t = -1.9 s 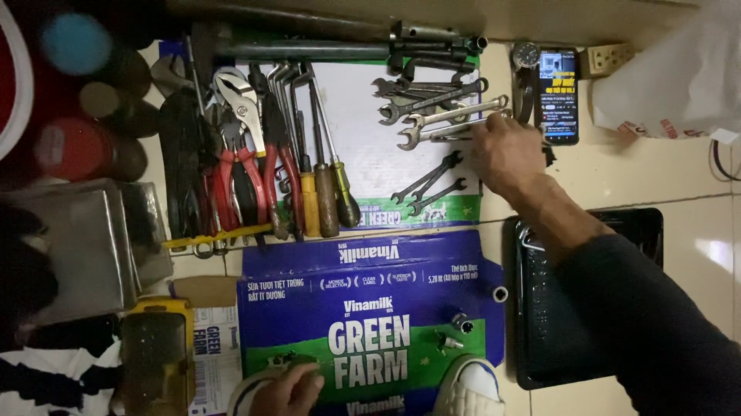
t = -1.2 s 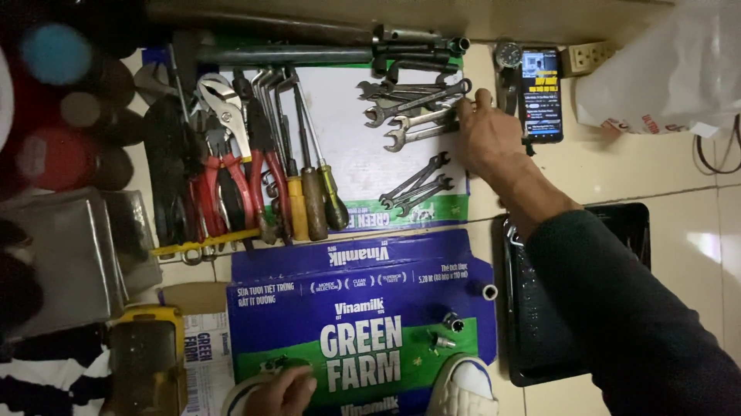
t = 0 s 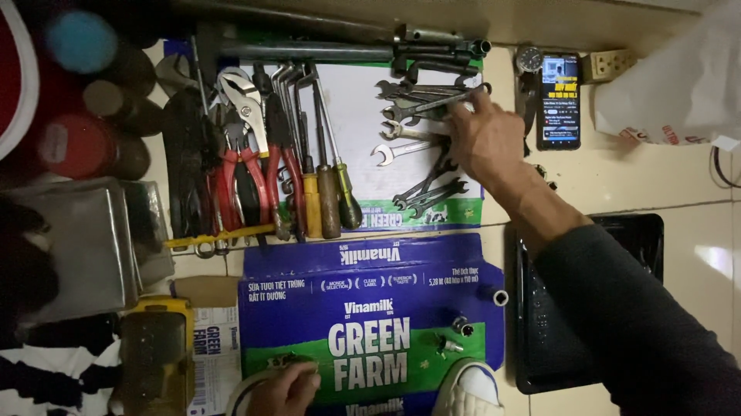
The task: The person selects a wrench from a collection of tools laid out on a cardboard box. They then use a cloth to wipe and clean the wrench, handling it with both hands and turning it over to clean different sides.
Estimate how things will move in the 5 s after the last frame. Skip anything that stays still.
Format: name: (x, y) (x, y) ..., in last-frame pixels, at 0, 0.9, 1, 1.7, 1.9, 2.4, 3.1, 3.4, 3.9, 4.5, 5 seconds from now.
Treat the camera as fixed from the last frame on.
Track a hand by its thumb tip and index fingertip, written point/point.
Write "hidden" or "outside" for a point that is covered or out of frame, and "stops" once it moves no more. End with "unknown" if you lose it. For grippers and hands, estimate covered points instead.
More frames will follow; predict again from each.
dark grey combination wrench: (435, 103) (418, 129) stops
dark open-end wrench: (421, 90) (421, 90) (421, 90) (421, 90) (418, 89) (422, 96) (418, 93) (414, 94) (422, 92) (438, 98) (429, 93)
left hand: (316, 375)/(317, 370) (316, 372)/(316, 367) (314, 375)/(314, 367) (310, 366)/(313, 366) (310, 368)/(309, 365) (310, 366)/(310, 363) (307, 365)/(310, 362) (306, 362)/(311, 363) stops
right hand: (445, 117)/(449, 103) (463, 124)/(469, 132) (454, 125)/(470, 118) (442, 113)/(469, 111) (440, 97)/(449, 85) (434, 112)/(437, 96) (449, 95)/(454, 85) (434, 94)/(441, 102) (440, 101)/(448, 99) (432, 112)/(439, 104) (446, 90)/(445, 74)

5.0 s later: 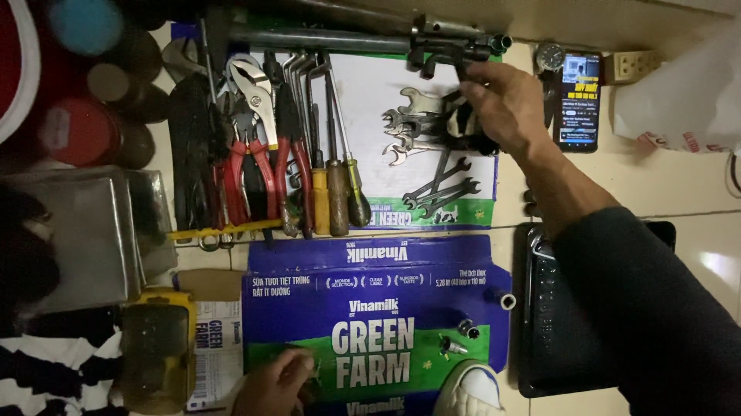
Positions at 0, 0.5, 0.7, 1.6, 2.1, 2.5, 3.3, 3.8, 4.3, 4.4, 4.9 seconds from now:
wide flat wrench with round yellowish end: (433, 104) (433, 104) (433, 104) (439, 105) (432, 99) (437, 90) (450, 89) stops
long bright silver combination wrench: (426, 147) (426, 147) (426, 147) (426, 147) (428, 136) (435, 127) (439, 127) stops
silver combination wrench: (440, 144) (440, 144) (440, 144) (440, 144) (435, 127) (440, 116) (449, 119) (448, 120) (448, 127) (447, 129) (451, 134)
dark open-end wrench: (454, 92) (465, 97) (465, 97) (465, 97) (465, 97) (465, 97) (465, 97) (465, 97) (465, 97) (465, 97) (438, 105)
right hand: (466, 88)/(466, 70) (453, 186)/(446, 183) (452, 201)/(435, 163) (451, 161)/(448, 97) (444, 138)/(437, 85) (448, 124)/(444, 75) (480, 124)/(505, 130) (473, 131)/(482, 99) (475, 136)/(477, 121) (476, 132)/(480, 121) (479, 127)/(482, 117)

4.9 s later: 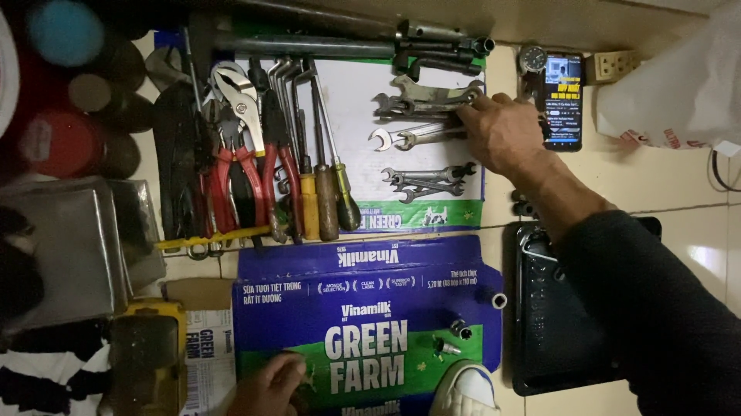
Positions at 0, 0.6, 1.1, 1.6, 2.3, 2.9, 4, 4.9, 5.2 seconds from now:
dark open-end wrench: (421, 106) (421, 108) (421, 108) (420, 109) (419, 107) (419, 107) (419, 107) (483, 104) (435, 105)
right hand: (465, 127)/(468, 117) (470, 154)/(458, 137) (452, 145)/(464, 141) (441, 127)/(461, 100) (435, 131)/(450, 107) (443, 146)/(451, 117) (441, 116)/(430, 98) (493, 84)/(497, 91) (452, 99)/(459, 95)

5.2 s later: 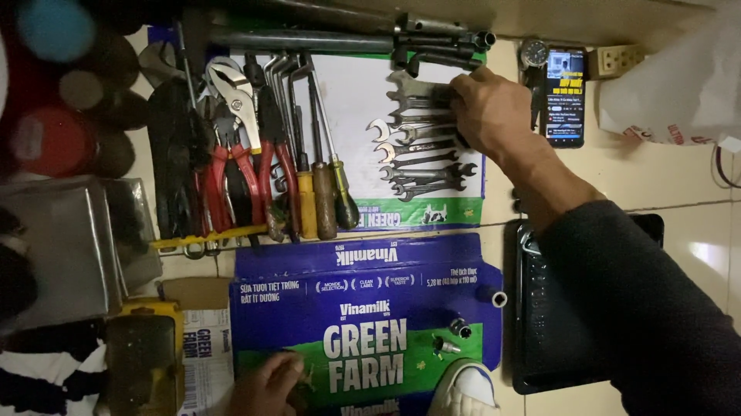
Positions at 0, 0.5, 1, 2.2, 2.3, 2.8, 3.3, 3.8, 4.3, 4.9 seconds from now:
long bright silver combination wrench: (426, 125) (426, 125) (426, 125) (426, 125) (426, 125) (426, 125) (426, 125) (426, 125) (423, 112) (426, 106)
silver combination wrench: (438, 132) (438, 132) (434, 130) (430, 104) (431, 101) (429, 103) (428, 107) (433, 112) (433, 104) (451, 111)
right hand: (451, 96)/(458, 92) (434, 141)/(435, 104) (431, 132)/(437, 115) (439, 124)/(446, 120) (442, 120)/(453, 124) (442, 110)/(444, 88) (446, 115)/(437, 85) (426, 157)/(433, 135) (429, 148)/(438, 121) (417, 178)/(424, 146)

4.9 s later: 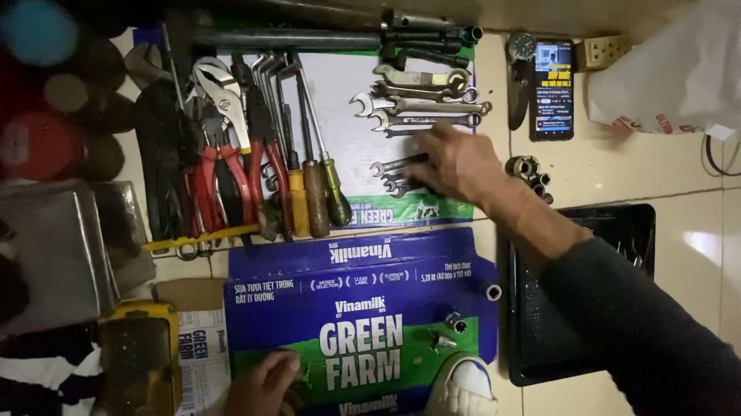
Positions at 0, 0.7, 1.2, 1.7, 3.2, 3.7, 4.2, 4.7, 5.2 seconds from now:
silver combination wrench: (440, 106) (440, 106) (434, 106) (422, 111) stops
bunch of small dark wrenches: (410, 173) (414, 183) (422, 176) (422, 176) (416, 181) (412, 171) (413, 138) (415, 132) (419, 139)
right hand: (406, 174)/(412, 142) (424, 197)/(409, 165) (472, 112)/(471, 116) (476, 104)/(488, 90) (419, 206)/(420, 177) (426, 184)/(418, 163) (433, 144)/(433, 137) (444, 140)/(444, 135) (456, 165)/(444, 130)

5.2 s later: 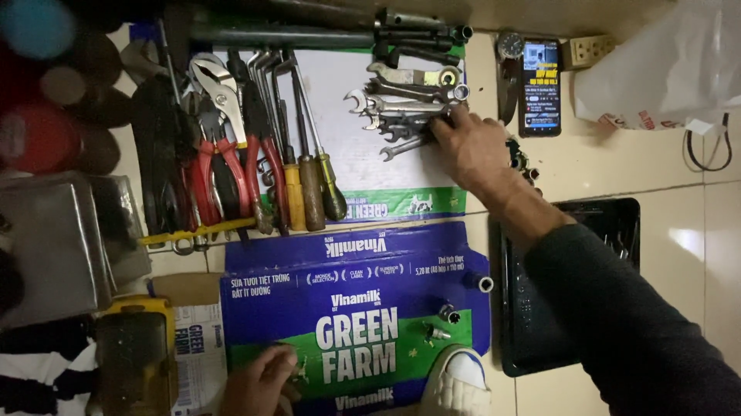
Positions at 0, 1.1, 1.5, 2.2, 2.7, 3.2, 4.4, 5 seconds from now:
right hand: (448, 159)/(436, 125) (450, 171)/(440, 150) (432, 168)/(439, 150) (465, 133)/(459, 111) (422, 139)/(429, 118) (428, 155)/(422, 126) (430, 154)/(445, 130) (428, 185)/(423, 154)

